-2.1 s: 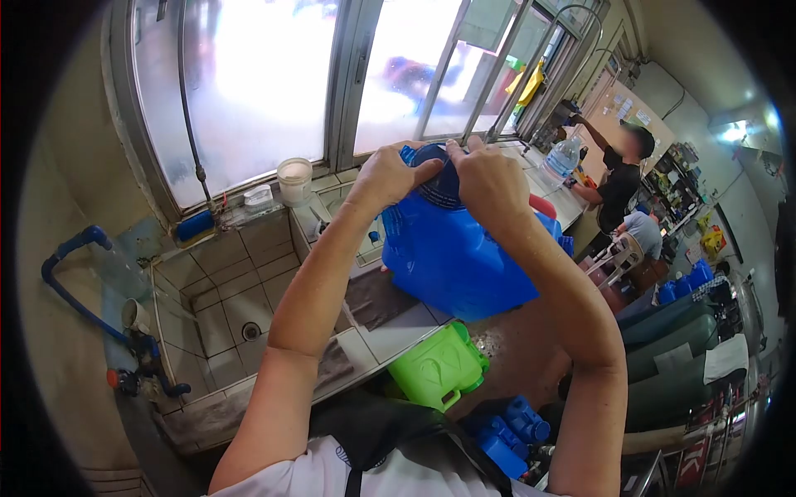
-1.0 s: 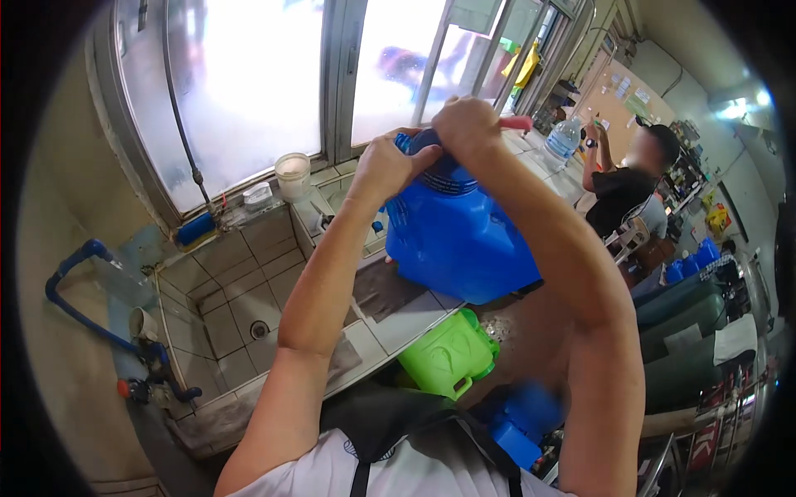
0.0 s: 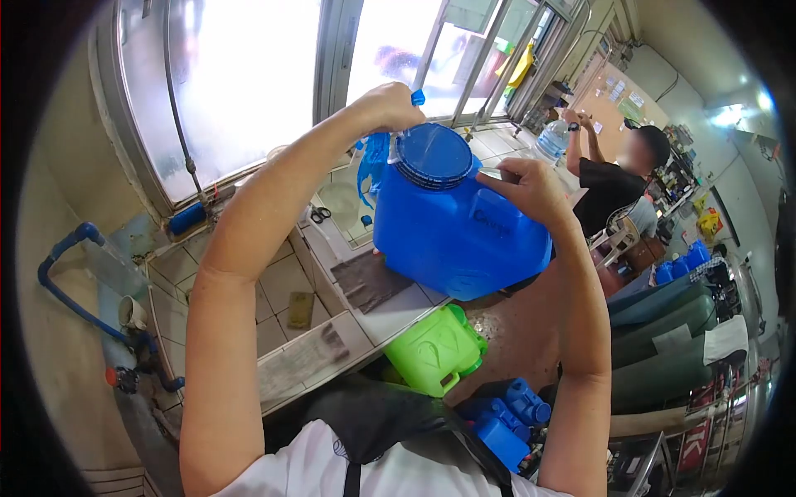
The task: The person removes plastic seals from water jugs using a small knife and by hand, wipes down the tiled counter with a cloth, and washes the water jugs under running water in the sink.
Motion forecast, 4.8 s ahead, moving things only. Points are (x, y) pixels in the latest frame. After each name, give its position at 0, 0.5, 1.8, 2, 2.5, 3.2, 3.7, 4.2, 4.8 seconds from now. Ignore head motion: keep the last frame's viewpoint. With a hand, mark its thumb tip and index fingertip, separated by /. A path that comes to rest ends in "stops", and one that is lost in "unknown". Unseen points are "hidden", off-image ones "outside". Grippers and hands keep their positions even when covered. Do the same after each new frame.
blue water jug: (460, 224) (460, 223) (469, 221) (478, 226) (483, 225) (479, 230) (468, 232) (461, 242) (456, 237)
small knife with pink handle: (512, 178) (509, 175) (517, 167) (520, 168) (535, 178) (520, 190) (521, 195) (515, 211) (516, 225)
bunch of blue plastic seal strips: (377, 152) (364, 157) (373, 207) (432, 189) (431, 191) (406, 67) (375, 167) (396, 194) (402, 130)
left hand: (419, 122)/(403, 122) (395, 127)/(381, 133) (425, 178)/(398, 165) (463, 195)/(425, 167) (420, 189)/(416, 178) (455, 59)/(426, 57) (417, 180)/(411, 151) (407, 210)/(423, 201) (420, 129)/(421, 117)
right hand: (480, 178)/(512, 188) (485, 176)/(520, 190) (491, 169)/(526, 183) (492, 170)/(526, 184) (486, 170)/(524, 182) (483, 196)/(512, 196) (486, 211)/(507, 195) (487, 224)/(506, 204) (488, 242)/(500, 219)

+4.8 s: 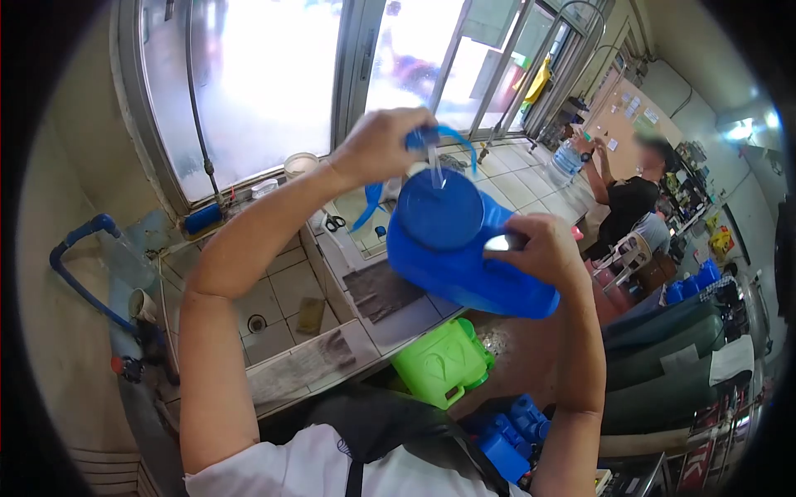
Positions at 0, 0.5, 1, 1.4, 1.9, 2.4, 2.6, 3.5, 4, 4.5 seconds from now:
blue water jug: (465, 251) (472, 262) (479, 253) (480, 234) (476, 229) (479, 227) (475, 228) (464, 227) stops
small knife with pink handle: (525, 241) (528, 275) (543, 259) (545, 208) (526, 196) (543, 164) (517, 171) (535, 178) (537, 185) (529, 188)
bunch of blue plastic seal strips: (415, 144) (406, 103) (467, 164) (454, 111) (428, 80) (445, 131) (446, 132) (450, 134) (453, 132) (454, 129)
left hand: (433, 143)/(435, 131) (427, 78)/(420, 87) (470, 165)/(479, 152) (464, 109)/(464, 105) (418, 72)/(416, 65) (473, 151)/(439, 150) (467, 151)/(438, 144) (472, 149)/(449, 151) (472, 146)/(448, 147) (471, 144)/(447, 144)
right hand: (497, 257)/(510, 234) (502, 288)/(511, 268) (510, 274)/(523, 247) (514, 228)/(529, 208) (519, 218)/(526, 202) (535, 166)/(525, 152) (513, 170)/(504, 157) (508, 175)/(503, 172) (513, 177)/(503, 167) (490, 166)/(489, 169)

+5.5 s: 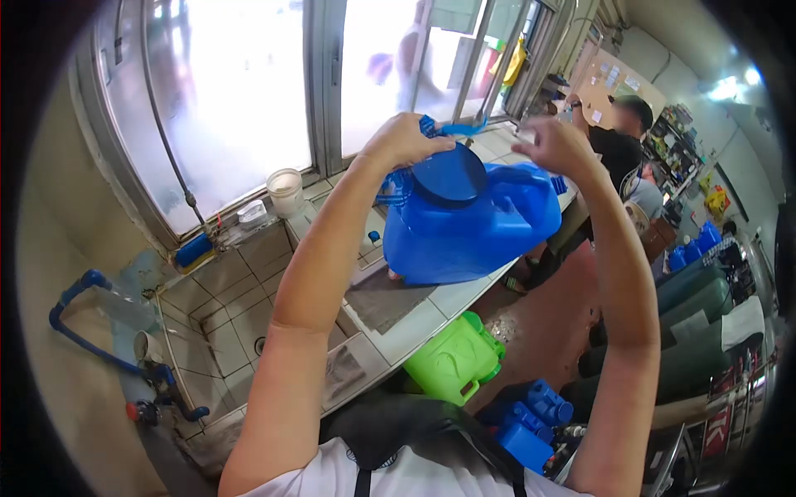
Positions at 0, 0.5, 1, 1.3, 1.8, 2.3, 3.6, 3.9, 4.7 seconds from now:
blue water jug: (465, 221) (463, 219) (463, 220) (459, 219) (462, 219) (471, 220) (577, 384) (557, 384) (518, 374)
small knife with pink handle: (537, 149) (543, 183) (550, 192) (546, 188) (545, 188) (547, 190) (589, 413) (563, 408) (522, 380)
bunch of blue plastic seal strips: (430, 129) (443, 126) (430, 126) (417, 129) (364, 149) (263, 199) (514, 277) (513, 291) (483, 270)
left hand: (449, 146)/(431, 141) (442, 134)/(433, 130) (444, 143)/(426, 139) (443, 134)/(417, 140) (365, 133)/(356, 145) (258, 162)/(252, 170) (529, 268)/(523, 258) (521, 284)/(519, 275) (491, 265)/(483, 254)
right hand: (518, 141)/(526, 135) (513, 183)/(519, 164) (530, 192)/(528, 165) (529, 187)/(524, 163) (517, 179)/(522, 164) (511, 185)/(529, 172) (585, 403)/(595, 402) (563, 396)/(567, 401) (520, 371)/(520, 378)

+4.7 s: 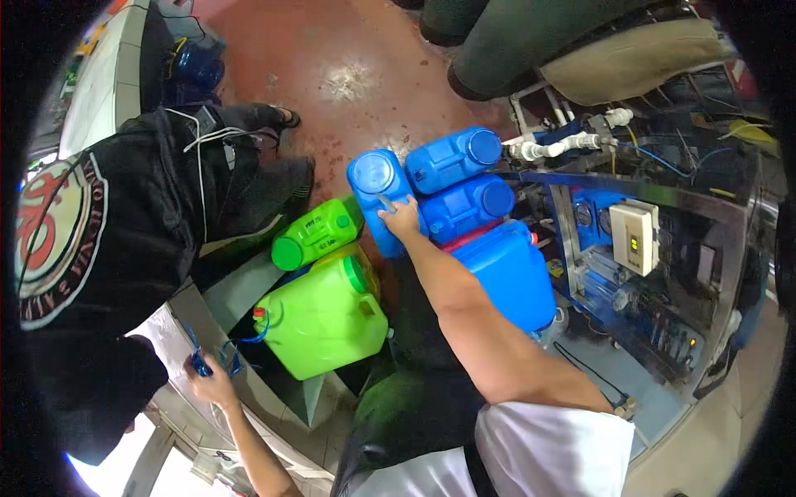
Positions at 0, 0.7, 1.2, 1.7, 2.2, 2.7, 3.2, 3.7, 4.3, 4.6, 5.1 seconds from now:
blue water jug: (451, 159) (449, 159) (453, 146) (419, 359) outside outside outside outside outside outside outside
small knife with pink handle: (393, 209) (460, 178) (467, 163) (517, 367) outside outside outside outside outside outside outside
bunch of blue plastic seal strips: (209, 360) (205, 370) (211, 361) (231, 350) outside outside outside outside outside outside outside
left hand: (201, 351)/(190, 355) (202, 357)/(193, 361) (204, 352)/(194, 357) (233, 355)/(216, 346) outside outside outside outside outside outside outside
right hand: (377, 213)/(389, 208) (452, 153)/(454, 162) (452, 144)/(462, 146) (491, 377)/(501, 347) outside outside outside outside outside outside outside

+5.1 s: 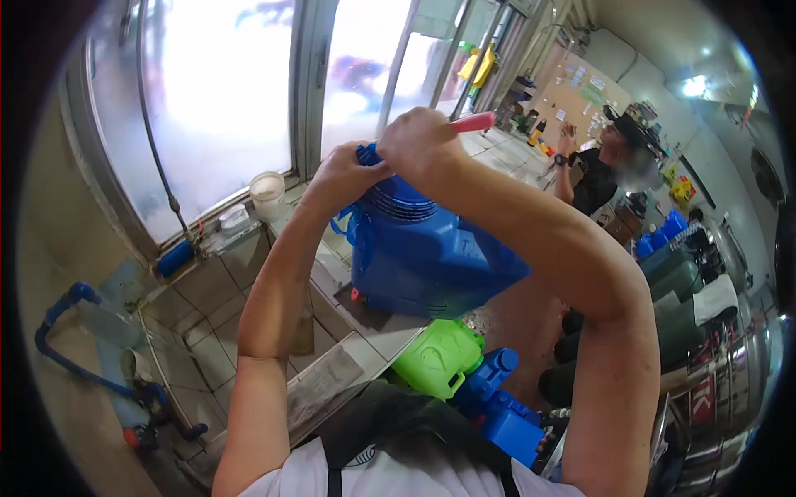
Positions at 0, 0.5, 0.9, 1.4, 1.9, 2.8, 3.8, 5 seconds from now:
blue water jug: (430, 253) (438, 250) (436, 253) (435, 250) (440, 240) (438, 268) (568, 392) (517, 454)
small knife with pink handle: (445, 128) (449, 119) (483, 209) (486, 204) (487, 193) (494, 253) (594, 433) outside
bunch of blue plastic seal strips: (363, 162) (352, 196) (349, 186) (341, 199) (376, 315) (357, 145) (328, 216) (434, 264)
left hand: (397, 163)/(387, 166) (402, 169)/(380, 161) (404, 166)/(384, 161) (377, 166)/(357, 175) (386, 289)/(376, 290) (354, 109)/(346, 118) (343, 182)/(339, 188) (445, 240)/(439, 241)
right hand: (410, 157)/(410, 148) (441, 134)/(441, 122) (456, 224)/(484, 221) (463, 222)/(494, 212) (466, 216)/(487, 205) (473, 275)/(482, 254) (586, 424)/(592, 418) (499, 487)/(488, 490)

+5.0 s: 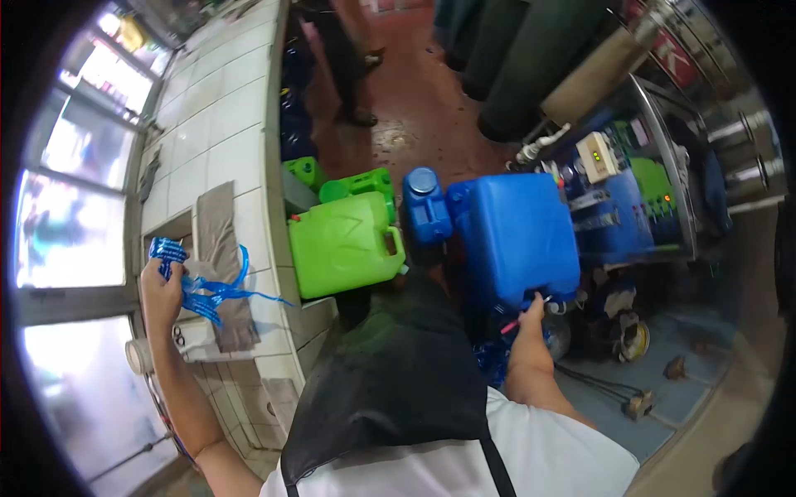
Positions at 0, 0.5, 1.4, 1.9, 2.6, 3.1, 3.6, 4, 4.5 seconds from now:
small knife with pink handle: (522, 318) (532, 270) (211, 408) (242, 423) (280, 411) (248, 369) (195, 366) (185, 352) (194, 398)
bunch of blue plastic seal strips: (197, 281) (177, 342) (195, 403) (245, 424) (485, 393) (473, 388) hidden hidden hidden
left hand: (174, 260)/(177, 262) (151, 342)/(157, 339) (196, 430)/(182, 412) (278, 430)/(241, 446) (494, 385)/(493, 399) (468, 386)/(470, 392) (341, 495)/outside outside (332, 481)/(309, 488)
right hand: (535, 287)/(531, 293) (524, 245)/(528, 247) (212, 404)/(217, 398) (263, 422)/(259, 413) (297, 409)/(283, 404) (255, 353)/(238, 365) (205, 351)/(197, 352) (198, 348)/(199, 344) (263, 421)/(244, 420)

